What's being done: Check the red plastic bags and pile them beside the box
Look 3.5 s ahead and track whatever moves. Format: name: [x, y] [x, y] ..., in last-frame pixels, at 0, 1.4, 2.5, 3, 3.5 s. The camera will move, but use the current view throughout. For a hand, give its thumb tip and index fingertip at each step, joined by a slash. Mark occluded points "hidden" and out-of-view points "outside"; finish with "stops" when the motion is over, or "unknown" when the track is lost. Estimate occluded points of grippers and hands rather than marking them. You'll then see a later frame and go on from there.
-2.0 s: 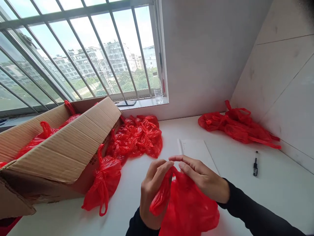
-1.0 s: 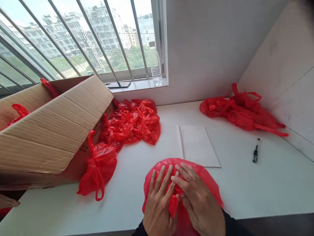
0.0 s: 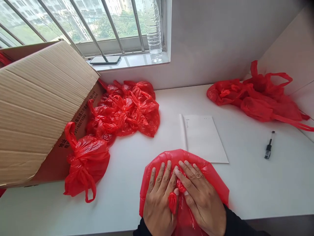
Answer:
red plastic bag: [184, 186] [182, 184] [186, 198] [195, 216] [107, 179]
left hand: [174, 190]/[177, 170] [174, 190]/[177, 170] [169, 190]/[173, 171] [179, 211]/[181, 181] [121, 187]/[106, 171]
right hand: [186, 191]/[176, 172] [183, 189]/[175, 170] [198, 181]/[188, 170] [217, 172]/[208, 168] [202, 184]/[198, 170]

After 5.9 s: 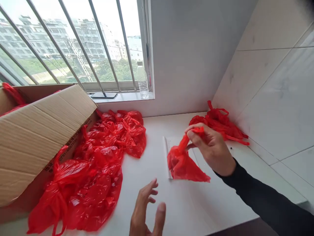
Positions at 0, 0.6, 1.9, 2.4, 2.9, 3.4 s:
red plastic bag: [184, 164] [162, 225] [165, 214] [168, 214] [168, 221] [167, 223]
left hand: [169, 210]/[161, 185] [157, 207]/[157, 199] [134, 205]/[135, 204] [151, 204]/[137, 189] [140, 220]/[133, 210] outside/[147, 217]
right hand: [189, 135]/[186, 138] [171, 201]/[167, 199] [186, 190]/[184, 188] [186, 207]/[182, 176] [193, 210]/[190, 205] [198, 224]/[186, 204]

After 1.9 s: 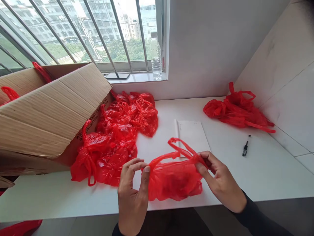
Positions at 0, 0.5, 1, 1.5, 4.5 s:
red plastic bag: [174, 178] [177, 179] [177, 183] [176, 185] [173, 183]
left hand: [147, 168]/[148, 168] [162, 170]/[149, 158] [153, 179]/[146, 172] [164, 198]/[159, 177] [169, 184]/[155, 165]
right hand: [196, 163]/[193, 162] [194, 176]/[192, 150] [201, 178]/[199, 175] [204, 190]/[195, 174] unknown

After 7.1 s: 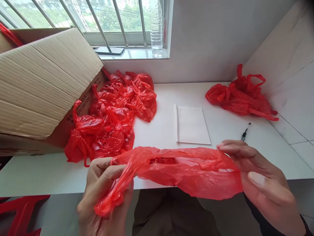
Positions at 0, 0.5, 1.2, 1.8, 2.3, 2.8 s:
red plastic bag: [179, 172] [176, 170] [194, 187] [192, 186] [181, 181] [181, 178]
left hand: [127, 178]/[131, 173] [137, 162]/[136, 147] [182, 162]/[183, 177] [192, 168]/[190, 161] [189, 158]/[190, 160] [176, 163]/[188, 152]
right hand: [243, 165]/[227, 154] [207, 160]/[199, 158] [207, 159]/[194, 149] [195, 162]/[183, 147] [194, 181]/[195, 178] [179, 149]/[168, 146]

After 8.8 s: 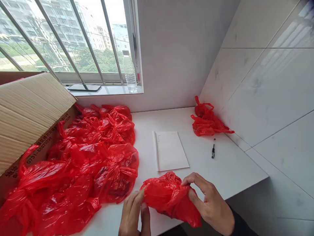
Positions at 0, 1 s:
red plastic bag: [171, 197] [164, 199]
left hand: [142, 204]/[146, 187] [141, 196]/[139, 182]

